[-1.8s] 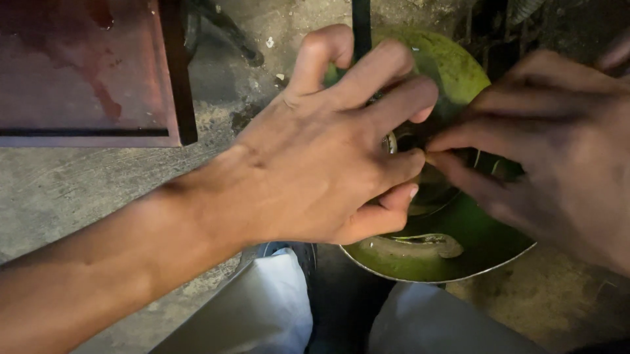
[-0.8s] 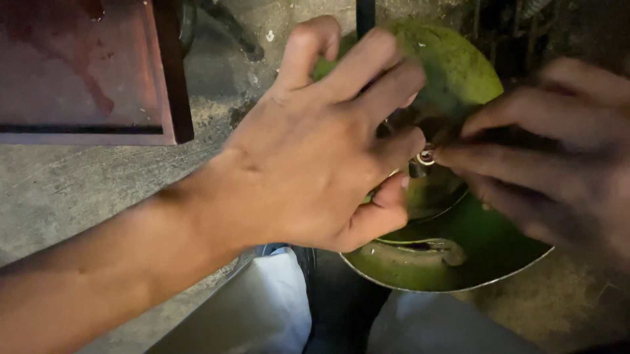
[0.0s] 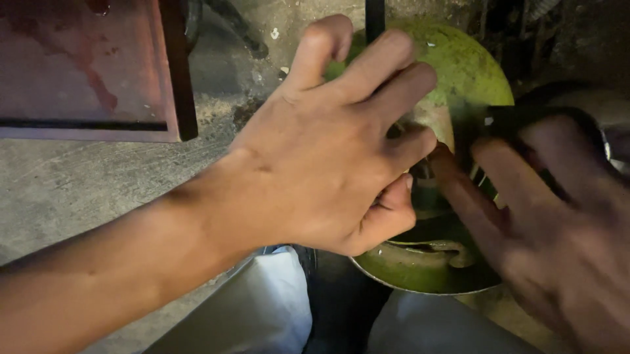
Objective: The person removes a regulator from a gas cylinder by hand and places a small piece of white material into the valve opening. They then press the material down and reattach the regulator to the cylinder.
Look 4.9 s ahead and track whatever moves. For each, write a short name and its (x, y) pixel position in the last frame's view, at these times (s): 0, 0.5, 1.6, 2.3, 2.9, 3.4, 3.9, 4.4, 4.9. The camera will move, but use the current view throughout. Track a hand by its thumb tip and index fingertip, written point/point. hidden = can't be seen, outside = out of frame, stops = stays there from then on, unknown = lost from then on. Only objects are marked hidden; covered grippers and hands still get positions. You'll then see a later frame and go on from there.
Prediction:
brass gas regulator with black hose: (396, 148) (396, 164) (400, 172) (389, 177) (395, 178) (451, 155) (440, 144) (430, 143) (431, 141)
left hand: (389, 194)/(395, 143) (391, 195)/(384, 149) (390, 202)/(398, 145) (396, 217)/(432, 109) (360, 224)/(414, 114) (403, 208)/(477, 84) (407, 194)/(469, 133) (368, 177)/(464, 113) (385, 190)/(428, 133)
right hand: (494, 213)/(446, 152) (489, 213)/(462, 132) (501, 217)/(440, 157) (517, 237)/(471, 132) (513, 237)/(477, 120) (498, 225)/(559, 88) (485, 219)/(560, 100) (478, 218)/(532, 123) (467, 217)/(516, 160)

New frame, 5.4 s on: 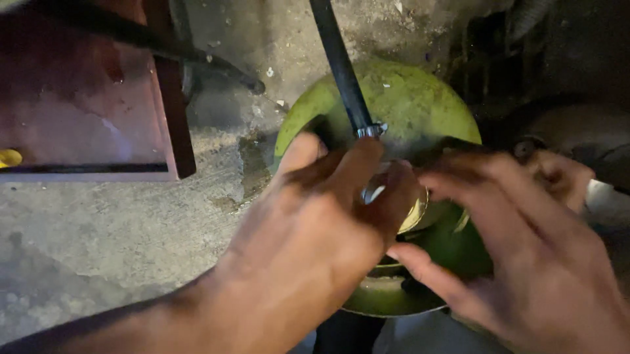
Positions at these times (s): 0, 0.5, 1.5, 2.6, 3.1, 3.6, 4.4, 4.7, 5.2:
brass gas regulator with black hose: (392, 197) (380, 200) (380, 193) (387, 195) (377, 223) (378, 212) (377, 200) (381, 194) (376, 182)
left hand: (362, 233)/(400, 185) (365, 221)/(383, 202) (359, 230)/(387, 184) (388, 233)/(396, 203) (356, 245)/(373, 210) (345, 241)/(353, 248) (371, 232)/(372, 206) (357, 239)/(377, 210) (367, 219)/(384, 188)
right hand: (404, 264)/(436, 181) (414, 277)/(419, 191) (416, 256)/(432, 193) (419, 211)/(428, 148) (415, 202)/(388, 144) (402, 236)/(393, 222) (387, 228)/(379, 286) (414, 281)/(397, 228) (420, 232)/(423, 172)

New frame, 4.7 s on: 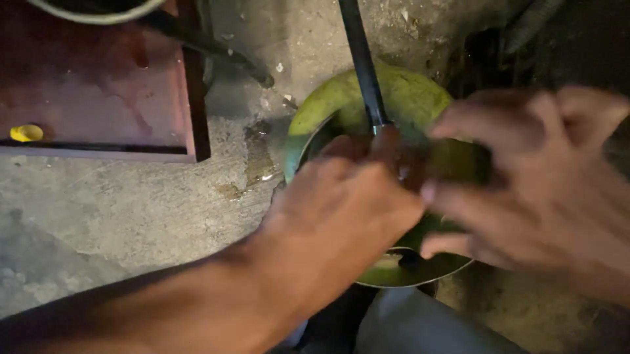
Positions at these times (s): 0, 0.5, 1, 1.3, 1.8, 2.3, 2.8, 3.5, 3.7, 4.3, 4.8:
brass gas regulator with black hose: (402, 172) (398, 161) (403, 183) (405, 162) (412, 169) (413, 168) (419, 173) (428, 184) (432, 184) (419, 180) (432, 87)
left hand: (377, 212)/(396, 188) (388, 194)/(404, 168) (386, 198)/(417, 161) (387, 191)/(406, 157) (396, 188)/(438, 143) (400, 188)/(430, 144) (390, 190)/(427, 150) (399, 188)/(435, 134) (399, 185)/(441, 129) (377, 191)/(443, 118) (402, 166)/(448, 39)
right hand: (428, 251)/(425, 190) (432, 211)/(440, 155) (438, 217)/(428, 175) (436, 210)/(431, 165) (414, 223)/(424, 160) (426, 207)/(426, 161) (423, 218)/(454, 144) (426, 226)/(450, 135) (431, 224)/(447, 122) (452, 234)/(498, 113) (468, 219)/(530, 130)

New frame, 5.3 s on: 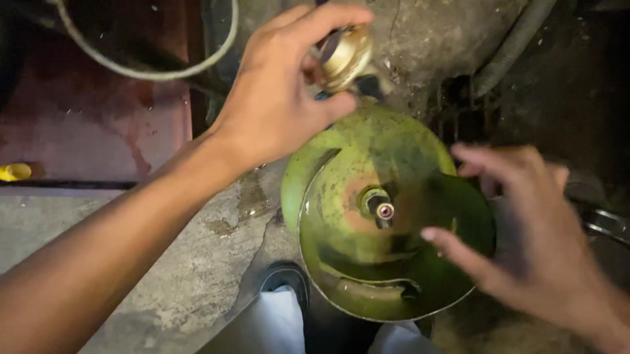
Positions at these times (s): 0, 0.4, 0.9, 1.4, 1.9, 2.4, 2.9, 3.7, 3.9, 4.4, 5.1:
brass gas regulator with black hose: (345, 59) (334, 68) (301, 80) (302, 87) (302, 91) (304, 97) stops
left hand: (350, 101)/(368, 20) (327, 102)/(349, 39) (292, 108)/(312, 54) (284, 107)/(311, 68) (299, 93)/(307, 69) (281, 102)/(308, 76) (271, 108)/(309, 70) (278, 105)/(312, 71) (279, 107)/(314, 71) (289, 114)/(313, 70) (299, 118)/(312, 73)
right hand: (437, 232)/(467, 142) (419, 17)/outside (406, 22)/(396, 18) (472, 45)/(465, 5) (471, 224)/(423, 179) (452, 237)/(421, 176) (446, 231)/(422, 186) (429, 231)/(429, 182) (426, 234)/(422, 187) (420, 233)/(418, 184) (419, 217)/(418, 188)

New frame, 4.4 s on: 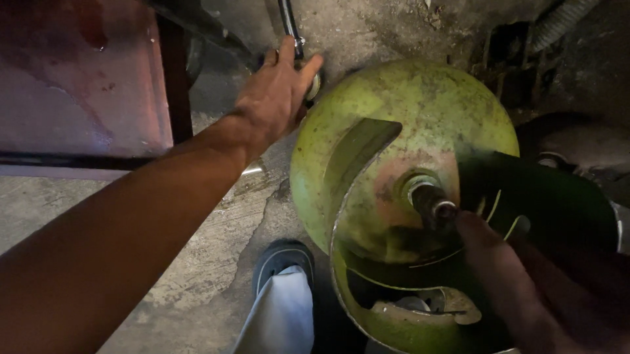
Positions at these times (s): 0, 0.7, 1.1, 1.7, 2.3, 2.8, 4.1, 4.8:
left hand: (290, 105)/(317, 51) (302, 110)/(316, 55) (304, 111)/(315, 57) (303, 119)/(312, 67) (303, 117)/(312, 66) (297, 113)/(309, 64) (290, 105)/(313, 58) (290, 107)/(311, 59)
right hand: (468, 274)/(469, 215) (467, 254)/(465, 217) (463, 257)/(460, 216) (490, 254)/(475, 198) (495, 240)/(474, 201) (498, 235)/(458, 218) (478, 213)/(440, 196) (465, 197)/(445, 199)

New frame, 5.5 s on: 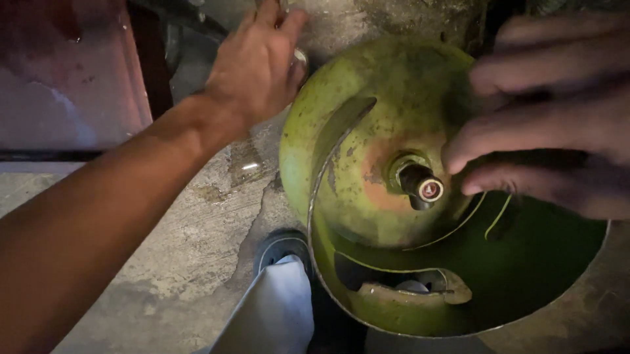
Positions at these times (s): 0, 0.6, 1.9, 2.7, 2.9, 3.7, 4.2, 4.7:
brass gas regulator with black hose: (296, 59) (291, 51) hidden (281, 89) stops
left hand: (299, 69)/(302, 19) (312, 47)/(299, 15) (382, 59)/(406, 35) (396, 189)/(375, 166) (399, 191)/(373, 171) (402, 192)/(395, 175) (409, 191)/(403, 179) (414, 195)/(400, 175)
right hand: (477, 193)/(452, 164) (474, 183)/(450, 159) (514, 156)/(501, 132) (511, 180)/(461, 161) (507, 187)/(457, 170) (512, 181)/(464, 159) (488, 184)/(457, 171) (492, 169)/(437, 161)

